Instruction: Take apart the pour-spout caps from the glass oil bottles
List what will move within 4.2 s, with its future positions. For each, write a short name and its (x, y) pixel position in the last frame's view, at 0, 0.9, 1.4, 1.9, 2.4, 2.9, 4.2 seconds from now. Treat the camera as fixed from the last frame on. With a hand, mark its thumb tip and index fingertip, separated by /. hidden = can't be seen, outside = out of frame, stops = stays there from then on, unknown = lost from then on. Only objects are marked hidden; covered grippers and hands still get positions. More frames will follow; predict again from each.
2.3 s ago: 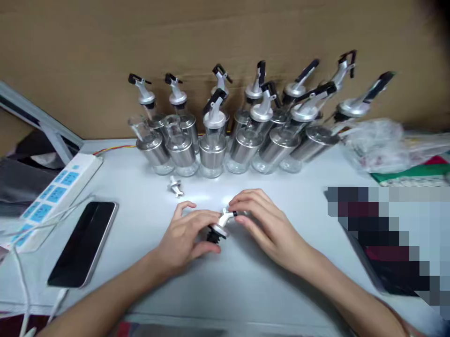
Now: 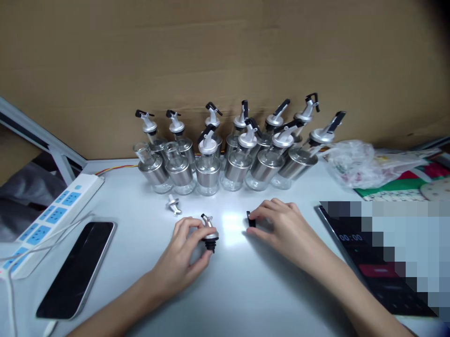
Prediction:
silver pour spout with black stopper: (210, 235) (217, 244) (213, 245) (207, 236) (212, 245) (213, 249) (215, 247)
black spout lever: (250, 219) (232, 249) (226, 247) (223, 244) (224, 247) (224, 251) (226, 241)
left hand: (203, 245)/(216, 232) (208, 272)/(219, 245) (204, 252)/(217, 238) (202, 243)/(212, 229) (208, 253)/(218, 238) (214, 259)/(217, 244) (213, 257)/(218, 245)
right hand: (248, 227)/(250, 223) (238, 248)/(242, 264) (230, 245)/(228, 255) (230, 246)/(227, 251) (226, 244)/(225, 253) (226, 248)/(227, 259) (227, 244)/(224, 239)

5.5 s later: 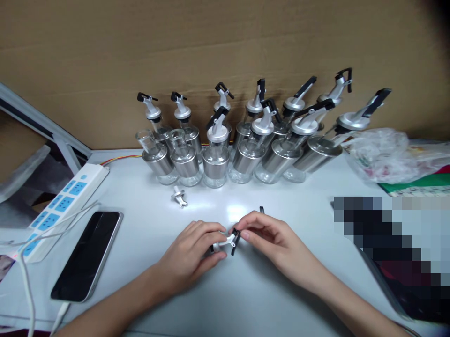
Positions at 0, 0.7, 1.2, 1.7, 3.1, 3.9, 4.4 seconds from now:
silver pour spout with black stopper: (223, 243) (223, 244) (224, 246) (232, 254) (225, 250) (223, 243) (222, 242)
black spout lever: (236, 242) (234, 243) (235, 247) (239, 258) (234, 258) (230, 252) (231, 250)
left hand: (222, 253)/(227, 241) (225, 255)/(225, 241) (226, 259)/(229, 238) (229, 268)/(234, 249) (223, 263)/(225, 265) (221, 259)/(224, 254) (211, 251)/(221, 249)
right hand: (238, 231)/(235, 233) (236, 238)/(238, 235) (236, 244)/(236, 237) (236, 264)/(233, 249) (226, 265)/(238, 260) (230, 257)/(229, 246) (231, 259)/(228, 244)

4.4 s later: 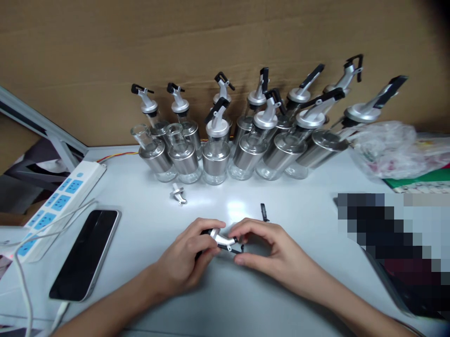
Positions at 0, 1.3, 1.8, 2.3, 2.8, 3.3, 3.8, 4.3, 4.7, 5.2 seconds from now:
silver pour spout with black stopper: (222, 241) (267, 215) (322, 182) (252, 166) (254, 176) (243, 177) (231, 162) (170, 124) (177, 126) (176, 126)
black spout lever: (231, 249) (297, 210) hidden (269, 128) (262, 141) (249, 147) (240, 141) (157, 109) (168, 114) (168, 111)
glass oil bottle with steel sleeve: (184, 157) (182, 158) (221, 222) (227, 226) (227, 230) (221, 230) (215, 218) (183, 160) (188, 162) (187, 161)
left hand: (211, 250)/(221, 248) (181, 137)/(171, 122) (234, 187)/(214, 158) (253, 201)/(233, 161) (254, 209)/(253, 160) (246, 199)/(241, 168) (232, 183)/(220, 167) (181, 137)/(158, 130) (185, 140)/(169, 133) (186, 154)/(168, 121)
right hand: (231, 258)/(228, 242) (289, 207)/(280, 203) unknown

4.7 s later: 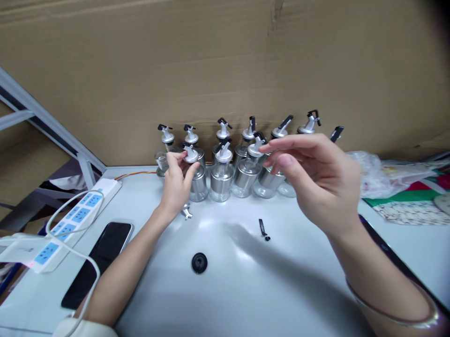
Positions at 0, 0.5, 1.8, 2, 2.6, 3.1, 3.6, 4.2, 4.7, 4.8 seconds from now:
silver pour spout body: (186, 212) (186, 212) (212, 221) (223, 231) (239, 228) (233, 220) (232, 239) (232, 241) (230, 235) (231, 234)
black rubber stopper: (199, 262) (199, 262) (199, 262) (199, 262) (204, 236) (207, 218) stops
small black spout tip: (267, 238) (267, 238) hidden hidden hidden hidden hidden (268, 238) (243, 230) (240, 224)
left hand: (197, 164)/(185, 158) (197, 174)/(185, 150) (208, 221)/(205, 208) (219, 231)/(209, 211) (200, 265)/(230, 247) (211, 232)/(221, 225) (225, 250)/(233, 246) (228, 253)/(232, 246) (224, 248)/(230, 237) (223, 249)/(229, 238)
right hand: (278, 157)/(269, 150) (283, 161)/(276, 150) (233, 224)/(225, 216) (230, 242)/(223, 233) (246, 222)/(241, 226) (244, 222)/(238, 222) (244, 220)/(240, 223) (271, 241)/(274, 242) (243, 233)/(242, 233) (242, 227)/(237, 226)

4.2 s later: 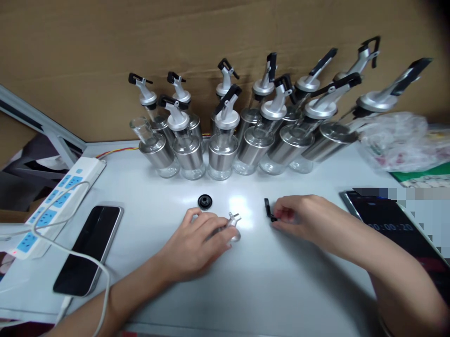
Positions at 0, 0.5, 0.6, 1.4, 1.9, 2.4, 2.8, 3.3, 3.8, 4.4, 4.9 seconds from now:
silver pour spout body: (233, 227) (232, 220) (232, 220) (232, 221) (233, 218) (231, 222) (233, 224) (243, 213) (240, 226) (249, 222) (245, 203)
black rubber stopper: (205, 201) (205, 201) (205, 201) (205, 201) (205, 201) (205, 201) (205, 201) (207, 203) (219, 214) (219, 214) (224, 224)
small black spout tip: (274, 219) (247, 215) (245, 209) (244, 211) (243, 213) (244, 213) (247, 213) (256, 199) (249, 210) (258, 205) (265, 195)
left hand: (228, 240)/(234, 232) (223, 235)/(231, 223) (223, 236)/(230, 224) (224, 238)/(231, 224) (221, 235)/(229, 223) (222, 237)/(229, 223) (215, 235)/(219, 213) (202, 208)/(210, 199) (213, 221)/(221, 212) (211, 220)/(217, 216) (216, 230)/(221, 226)
right hand: (277, 221)/(280, 222) (247, 219)/(245, 219) (246, 212)/(239, 210) (243, 214)/(238, 211) (246, 211)/(239, 208) (243, 210)/(227, 213) (246, 210)/(233, 216) (254, 195)/(240, 203) (246, 207)/(234, 214) (257, 204)/(246, 212) (263, 192)/(250, 192)

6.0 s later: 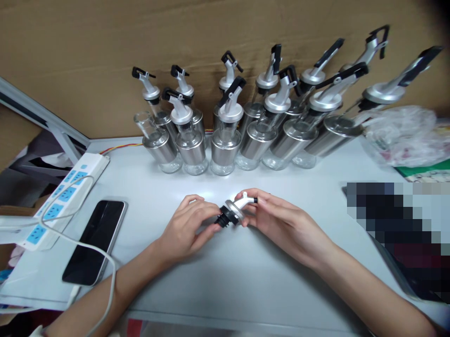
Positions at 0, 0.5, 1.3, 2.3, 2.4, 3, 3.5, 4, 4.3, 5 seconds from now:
silver pour spout body: (236, 207) (233, 214) (233, 215) (230, 227) (229, 228) (230, 229) (224, 212) (226, 212) (227, 212) (223, 221)
black rubber stopper: (226, 217) (226, 229) (222, 222) (222, 234) (220, 235) (222, 236) (223, 221) (228, 220) (229, 222) (225, 231)
small black spout tip: (255, 200) (244, 201) hidden hidden hidden hidden hidden hidden hidden hidden
left hand: (218, 224)/(223, 215) (223, 238)/(236, 206) (212, 230)/(235, 203) (223, 251)/(240, 214) (223, 252)/(239, 222) (226, 247)/(237, 226) (219, 229)/(230, 211) (226, 229)/(232, 207) (221, 229)/(221, 225) (218, 243)/(220, 241)
right hand: (253, 197)/(241, 198) (246, 207)/(231, 196) (246, 210)/(240, 205) (239, 218)/(234, 214) (238, 219)/(232, 215) (237, 221)/(232, 217) (230, 230)/(226, 212) (234, 233)/(224, 211) (236, 234)/(227, 212) (232, 245)/(222, 223)

